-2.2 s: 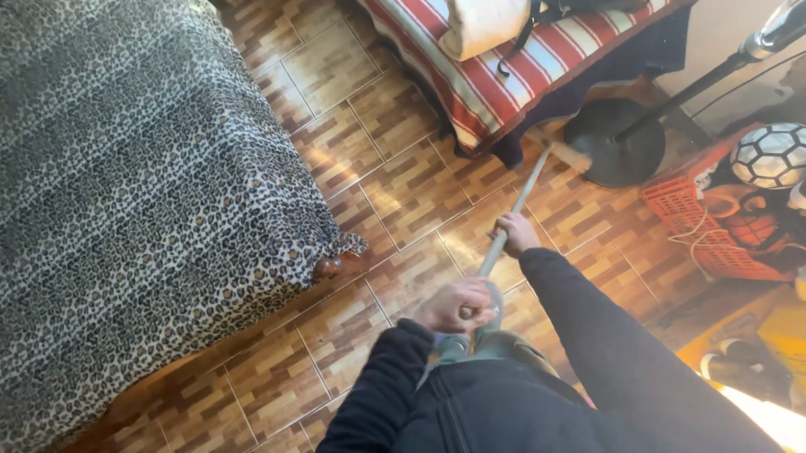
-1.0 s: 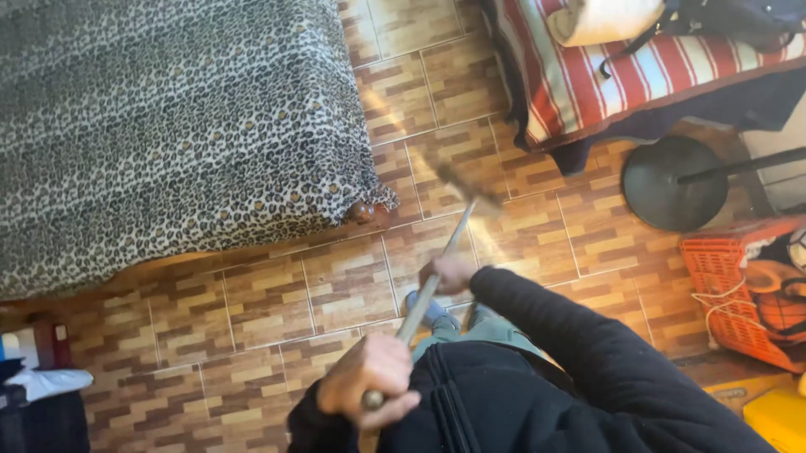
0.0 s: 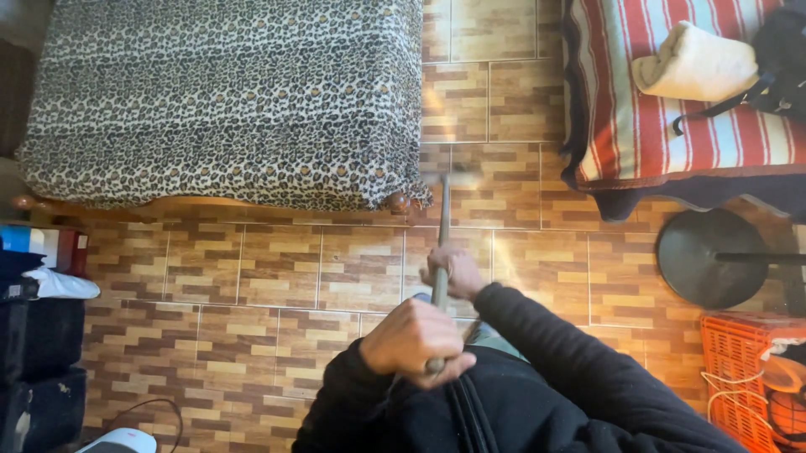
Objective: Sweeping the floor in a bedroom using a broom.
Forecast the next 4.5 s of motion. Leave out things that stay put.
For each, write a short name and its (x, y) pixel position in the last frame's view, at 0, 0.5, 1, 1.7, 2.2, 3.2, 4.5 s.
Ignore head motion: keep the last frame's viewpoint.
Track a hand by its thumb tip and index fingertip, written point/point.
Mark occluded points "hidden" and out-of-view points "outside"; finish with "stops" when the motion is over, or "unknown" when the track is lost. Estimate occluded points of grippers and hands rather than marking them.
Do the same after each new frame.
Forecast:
broom with wooden handle: (443, 249) (491, 242) (517, 264) (575, 226) (563, 316) (587, 339) (722, 381)
left hand: (466, 357)/(431, 359) (522, 364)/(487, 362) (569, 372)/(524, 373) (602, 360)/(573, 345) (636, 446)/(581, 403) (594, 452)/(570, 404) (667, 439)/(655, 411)
right hand: (424, 275)/(436, 272) (462, 254)/(476, 262) (480, 266)/(492, 265) (535, 241)/(542, 231) (505, 307)/(520, 309) (523, 323)/(534, 330) (645, 352)/(651, 353)

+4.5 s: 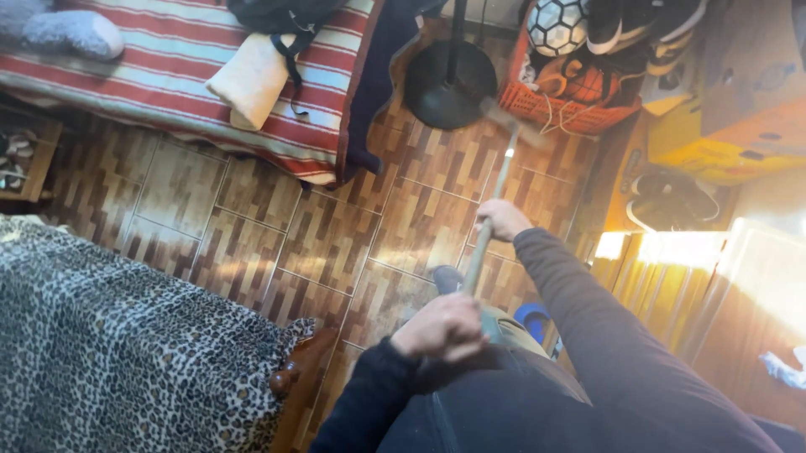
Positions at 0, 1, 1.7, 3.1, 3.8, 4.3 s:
broom with wooden handle: (491, 216) (373, 385) outside (516, 330) (455, 420) (490, 312)
left hand: (483, 345)/(455, 348) outside outside outside outside (466, 444)/(443, 439)
right hand: (474, 233)/(477, 227) (365, 344)/(372, 354) (353, 422)/(368, 419) (489, 311)/(491, 311) (430, 384)/(432, 378) (466, 301)/(474, 298)

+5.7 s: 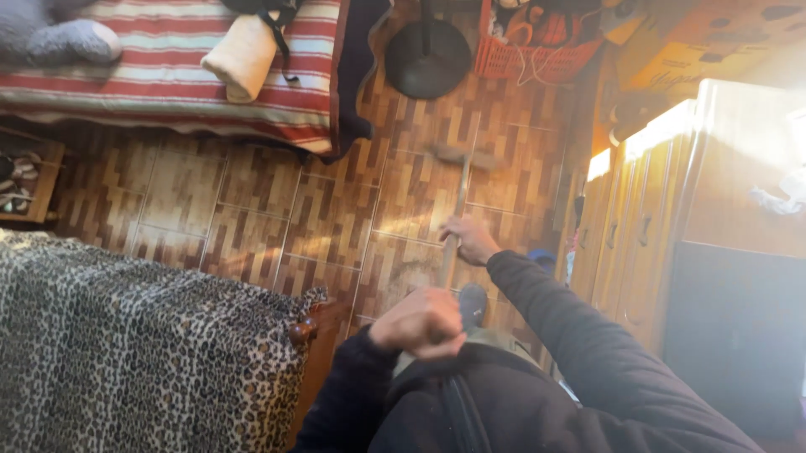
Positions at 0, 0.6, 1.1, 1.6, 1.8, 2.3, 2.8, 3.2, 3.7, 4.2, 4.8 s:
broom with wooden handle: (455, 234) (411, 222) (373, 283) (377, 208) (385, 194) (420, 291) (514, 182) (508, 279) (549, 215) (519, 248) (616, 178)
left hand: (462, 340)/(431, 339) (436, 331)/(416, 334) (379, 401)/(336, 402) (410, 310)/(395, 316) (418, 289)/(401, 295) (431, 414)/(387, 391) (515, 278)/(494, 279) (529, 390)/(478, 356) (553, 319)/(522, 314) (523, 336)/(477, 304) (560, 204)/(510, 187)
right hand: (444, 246)/(443, 239) (406, 232)/(410, 225) (368, 301)/(376, 294) (374, 228)/(377, 224) (390, 222)/(385, 214) (402, 293)/(417, 296) (498, 205)/(496, 198) (465, 283)/(478, 286) (512, 227)/(520, 232) (475, 266)/(489, 249) (493, 398)/(494, 404)

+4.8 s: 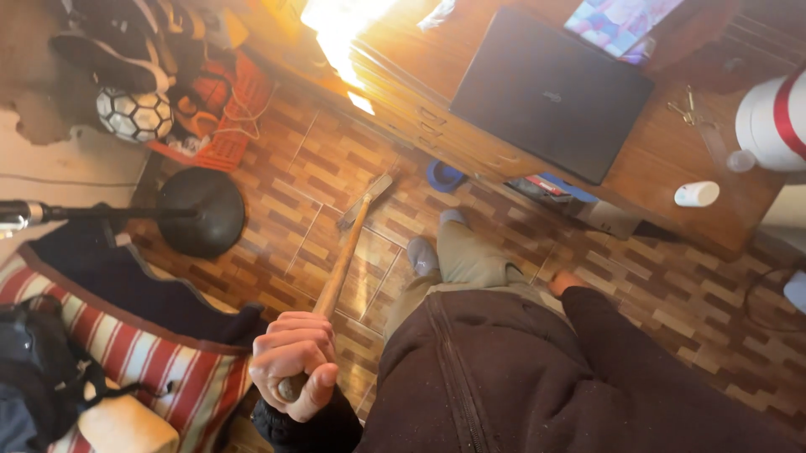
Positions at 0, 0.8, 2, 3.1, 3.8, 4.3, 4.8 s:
broom with wooden handle: (343, 264) (365, 248) (495, 381) outside outside (553, 450) outside
left hand: (342, 376)/(316, 380) (275, 299)/(269, 309) outside outside outside outside outside
right hand: (545, 280)/(551, 278) (514, 286)/(517, 285) (468, 366)/(458, 353) outside outside (543, 429)/(541, 431) outside

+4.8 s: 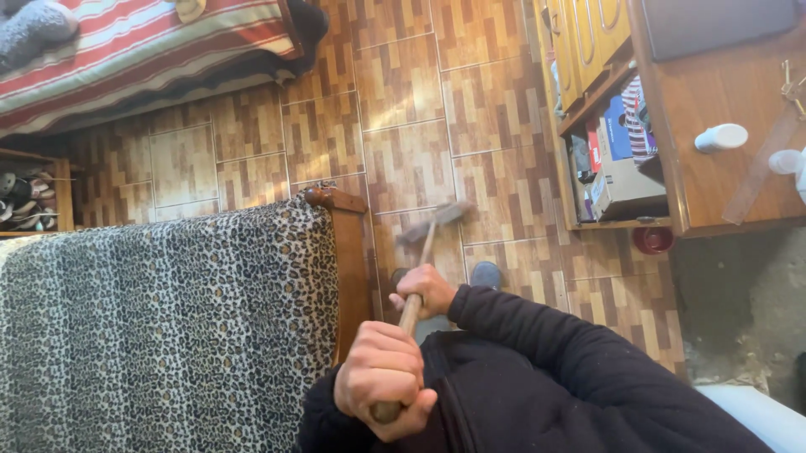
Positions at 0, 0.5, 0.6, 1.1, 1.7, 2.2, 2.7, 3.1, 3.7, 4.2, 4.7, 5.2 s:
broom with wooden handle: (417, 293) (465, 164) (473, 168) (486, 265) (520, 181) (480, 284) (486, 205) (477, 297) (499, 194) (507, 281) (500, 171) (497, 273)
left hand: (433, 390)/(395, 394) (491, 263)/(472, 267) (495, 270)/(476, 275) (531, 384)/(468, 360) (515, 294)/(490, 294) (465, 418)/(422, 389) (500, 320)/(473, 320) (484, 437)/(427, 409) (523, 287)/(496, 289) (539, 425)/(504, 400) (534, 265)/(509, 269) (527, 398)/(495, 366)
right hand: (393, 298)/(412, 300) (465, 187)/(458, 186) (471, 194)/(464, 190) (461, 257)/(475, 265) (493, 209)/(502, 200) (450, 279)/(467, 285) (463, 222)/(472, 219) (442, 290)/(457, 294) (488, 202)/(486, 201) (477, 269)/(495, 277) (490, 185)/(490, 186) (474, 264)/(495, 271)

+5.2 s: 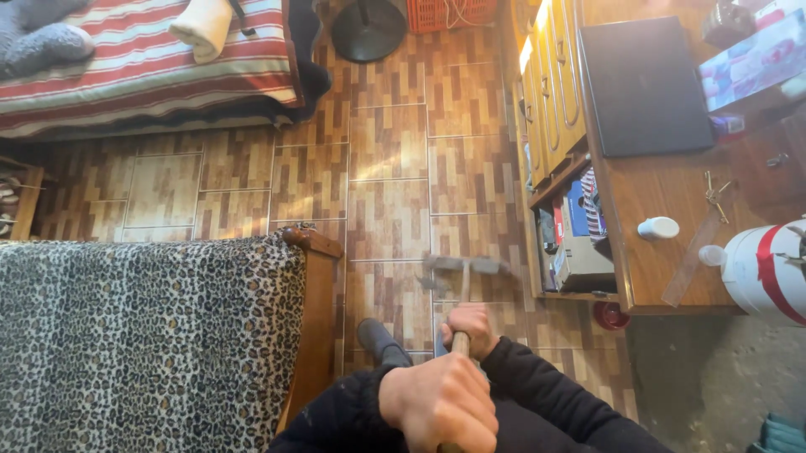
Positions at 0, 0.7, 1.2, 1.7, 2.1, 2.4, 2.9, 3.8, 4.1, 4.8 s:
broom with wooden handle: (462, 330) (457, 257) (407, 277) (350, 238) (303, 313) (327, 225) (309, 323) (376, 303) (403, 347) (473, 300)
left hand: outside/(451, 422) (492, 345)/(466, 348) (425, 383)/(385, 375) (358, 326)/(327, 333) (212, 432)/(199, 415) (337, 315)/(308, 323) (263, 426)/(220, 413) (396, 400)/(350, 397) outside (497, 427)/(458, 415)
right hand: (442, 320)/(462, 329) (447, 263)/(454, 264) (402, 269)/(415, 278) (359, 255)/(355, 247) (312, 317)/(329, 321) (333, 239)/(340, 235) (316, 329)/(330, 329) (373, 306)/(381, 305) (391, 339)/(407, 344) (456, 298)/(464, 296)

